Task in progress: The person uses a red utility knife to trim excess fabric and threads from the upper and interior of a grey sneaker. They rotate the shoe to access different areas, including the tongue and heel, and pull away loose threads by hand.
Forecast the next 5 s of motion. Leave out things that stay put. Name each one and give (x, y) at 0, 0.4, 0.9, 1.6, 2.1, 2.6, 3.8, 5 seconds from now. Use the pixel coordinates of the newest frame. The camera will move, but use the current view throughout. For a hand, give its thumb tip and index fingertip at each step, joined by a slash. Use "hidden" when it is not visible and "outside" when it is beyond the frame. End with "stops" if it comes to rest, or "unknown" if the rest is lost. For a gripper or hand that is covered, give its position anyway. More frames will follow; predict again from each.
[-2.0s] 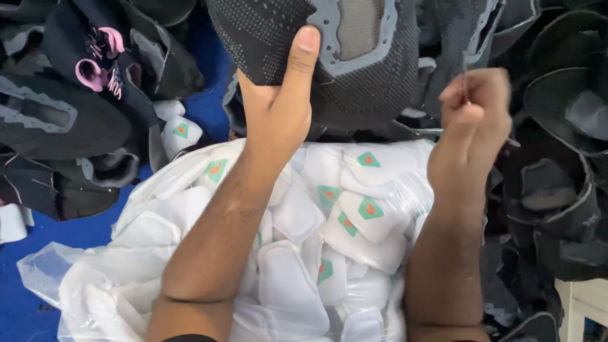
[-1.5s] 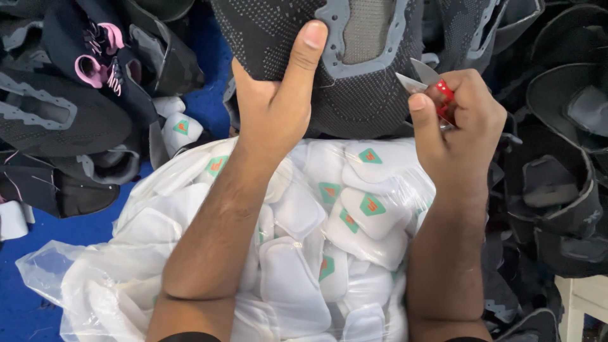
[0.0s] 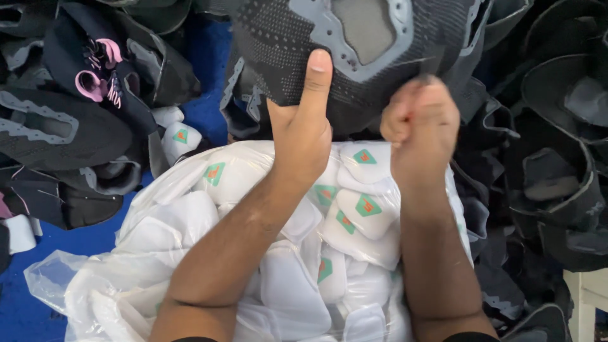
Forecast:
grey knit sneaker upper: (344, 48) (326, 47) (339, 48) (341, 49) (364, 61) (348, 56) (392, 82) (410, 60)
red-handled thread snips: (426, 76) (403, 89) (451, 86) (484, 83) (448, 107) (422, 138) (509, 79) (483, 82)
left hand: (319, 60)/(329, 47) (319, 63)/(322, 42) (323, 60)/(327, 41) (327, 59)/(333, 43) (368, 91)/(386, 95) (314, 53)/(336, 65) (314, 60)/(364, 52) (378, 114)/(387, 85)
right hand: (436, 93)/(408, 111) (382, 94)/(405, 105) (469, 90)/(432, 110) (512, 98)/(461, 101) (413, 88)/(418, 100) (391, 127)/(412, 138) (478, 76)/(463, 73) (449, 90)/(462, 54)

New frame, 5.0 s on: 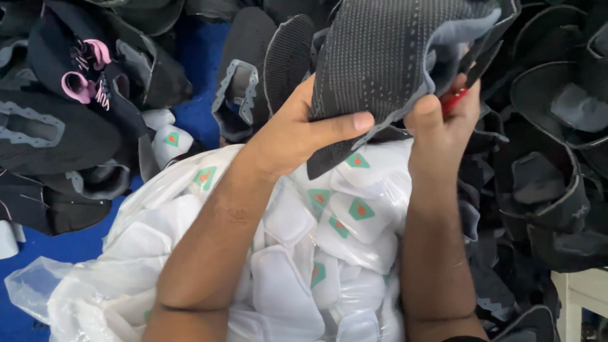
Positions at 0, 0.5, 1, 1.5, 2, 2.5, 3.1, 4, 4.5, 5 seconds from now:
grey knit sneaker upper: (394, 66) (325, 81) (325, 81) (335, 84) (328, 84) (298, 82) (284, 107) (342, 68) (352, 54) (356, 67)
red-handled thread snips: (464, 87) (449, 80) (403, 92) (483, 78) (471, 75) (380, 99) (373, 118) (408, 103) (407, 94) (431, 90)
left hand: (364, 119)/(373, 90) (292, 45)/(316, 35) (305, 53)/(330, 56) (293, 50)/(320, 40) (292, 45)/(319, 31) (270, 33)/(290, 34) (283, 57)/(309, 48) (347, 93)/(352, 58) (349, 79)/(355, 58) (338, 78)/(347, 51)
right hand: (432, 95)/(443, 60) (487, 76)/(433, 79) (383, 94)/(400, 105) (477, 91)/(448, 55) (463, 84)/(444, 76) (364, 107)/(382, 96) (354, 134)/(371, 122) (394, 102)/(406, 112) (392, 96)/(406, 101) (450, 109)/(414, 123)

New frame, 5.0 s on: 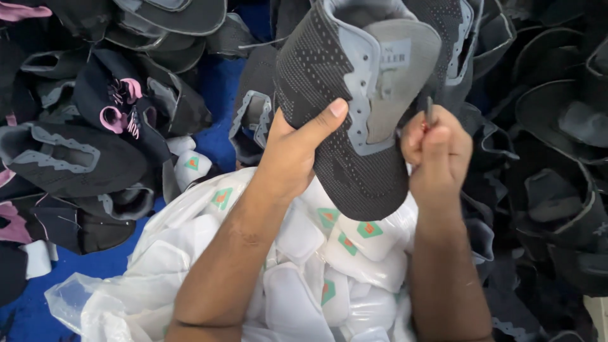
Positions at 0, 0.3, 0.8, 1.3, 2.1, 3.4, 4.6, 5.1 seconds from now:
grey knit sneaker upper: (356, 100) (344, 95) (343, 101) (353, 110) (338, 111) (359, 91) (356, 99) (379, 102)
red-handled thread snips: (427, 116) (421, 116) (418, 119) (428, 127) (437, 120) (428, 114) (445, 115) (435, 134)
left hand: (341, 109)/(348, 86) (331, 104)/(336, 74) (337, 112)/(341, 88) (347, 126)/(351, 99) (329, 117)/(331, 89) (348, 130)/(367, 123) (315, 85)/(342, 81) (340, 126)/(335, 107)
right hand: (445, 133)/(415, 146) (408, 119)/(414, 123) (396, 122)/(412, 121) (436, 127)/(419, 134) (428, 133)/(432, 137) (388, 120)/(403, 112) (429, 103)/(428, 100) (416, 122)/(418, 124)

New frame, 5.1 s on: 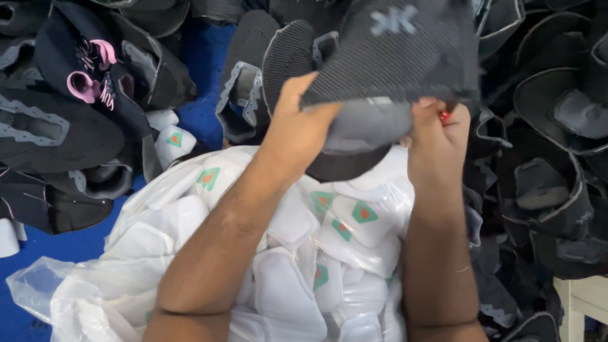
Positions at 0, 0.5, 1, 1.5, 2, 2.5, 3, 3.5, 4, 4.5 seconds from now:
grey knit sneaker upper: (389, 76) (368, 63) (369, 65) (373, 69) (354, 66) (371, 67) (371, 72) (370, 66) (314, 56) (350, 57)
red-handled thread snips: (446, 114) (400, 91) (394, 100) (400, 104) (410, 95) (383, 110) (432, 104) (391, 135) (392, 87) (386, 93)
left hand: (345, 100)/(340, 79) (332, 59)/(340, 71) (331, 58)/(337, 75) (343, 71)/(347, 92) (315, 28)/(330, 39) (337, 61)/(345, 72) (337, 53)/(337, 85) (342, 73)/(344, 68) (301, 34)/(299, 24) (328, 48)/(332, 46)
right hand: (428, 100)/(427, 103) (376, 96)/(406, 104) (370, 106)/(403, 110) (376, 107)/(408, 117) (389, 96)/(411, 115) (359, 112)/(387, 118) (424, 125)/(426, 109) (359, 137)/(368, 134) (374, 91)/(394, 101) (367, 98)/(389, 106)

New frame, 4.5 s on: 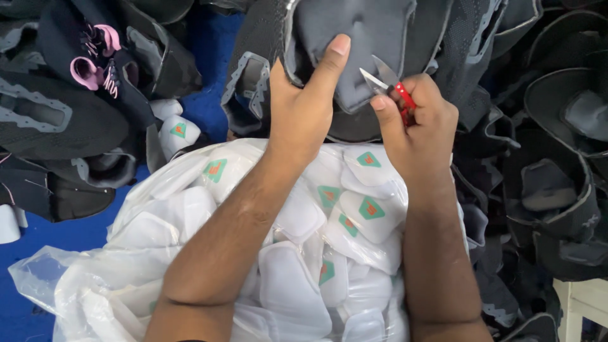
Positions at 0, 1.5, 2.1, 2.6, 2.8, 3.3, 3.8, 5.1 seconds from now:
grey knit sneaker upper: (361, 52) (263, 38) (264, 47) (418, 82) (411, 83) (415, 80) (412, 82) (381, 26)
red-handled thread snips: (395, 90) (444, 124) (450, 107) (498, 96) (504, 96) (540, 105) (526, 103) (490, 103)
left hand: (339, 43)/(342, 41) (221, 18)/outside (219, 23)/(227, 1) (404, 143)/(402, 143) (385, 110)/(418, 65) (379, 96)/(411, 78) (394, 83)/(412, 83) (367, 81)/(349, 69)
right hand: (376, 95)/(397, 103) (412, 107)/(393, 115) (411, 92)/(404, 97) (463, 80)/(449, 68) (468, 79)/(447, 67) (494, 76)/(518, 65) (469, 71)/(518, 53) (485, 103)/(463, 81)

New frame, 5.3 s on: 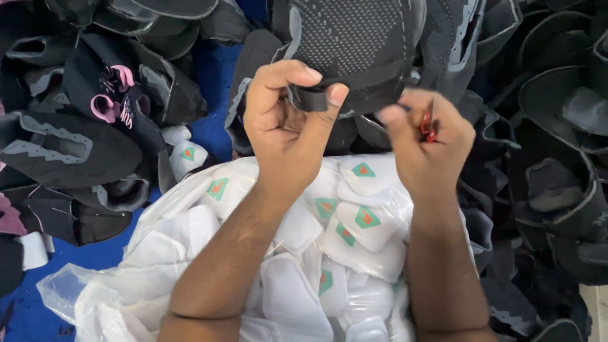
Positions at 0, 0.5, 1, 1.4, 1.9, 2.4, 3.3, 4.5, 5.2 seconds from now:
grey knit sneaker upper: (351, 52) (319, 38) (370, 52) (377, 61) (368, 72) (370, 71) (365, 66) (410, 59) (392, 206)
red-handled thread snips: (428, 123) (452, 105) (424, 125) (447, 117) (408, 137) (423, 112) (408, 106) (580, 128) (530, 62)
left hand: (339, 96)/(314, 86) (260, 64)/(268, 57) (347, 111)/(369, 73) (376, 131)/(363, 42) (384, 117)/(382, 86) (374, 112)/(374, 94) (368, 99)/(372, 97) (349, 80)/(357, 38) (373, 171)/(389, 161)
right hand: (386, 108)/(409, 87) (476, 103)/(444, 104) (382, 113)/(395, 108) (408, 125)/(406, 124) (375, 138)/(383, 141) (388, 106)/(405, 105) (389, 109)/(409, 114) (539, 108)/(508, 91) (535, 57)/(489, 79)

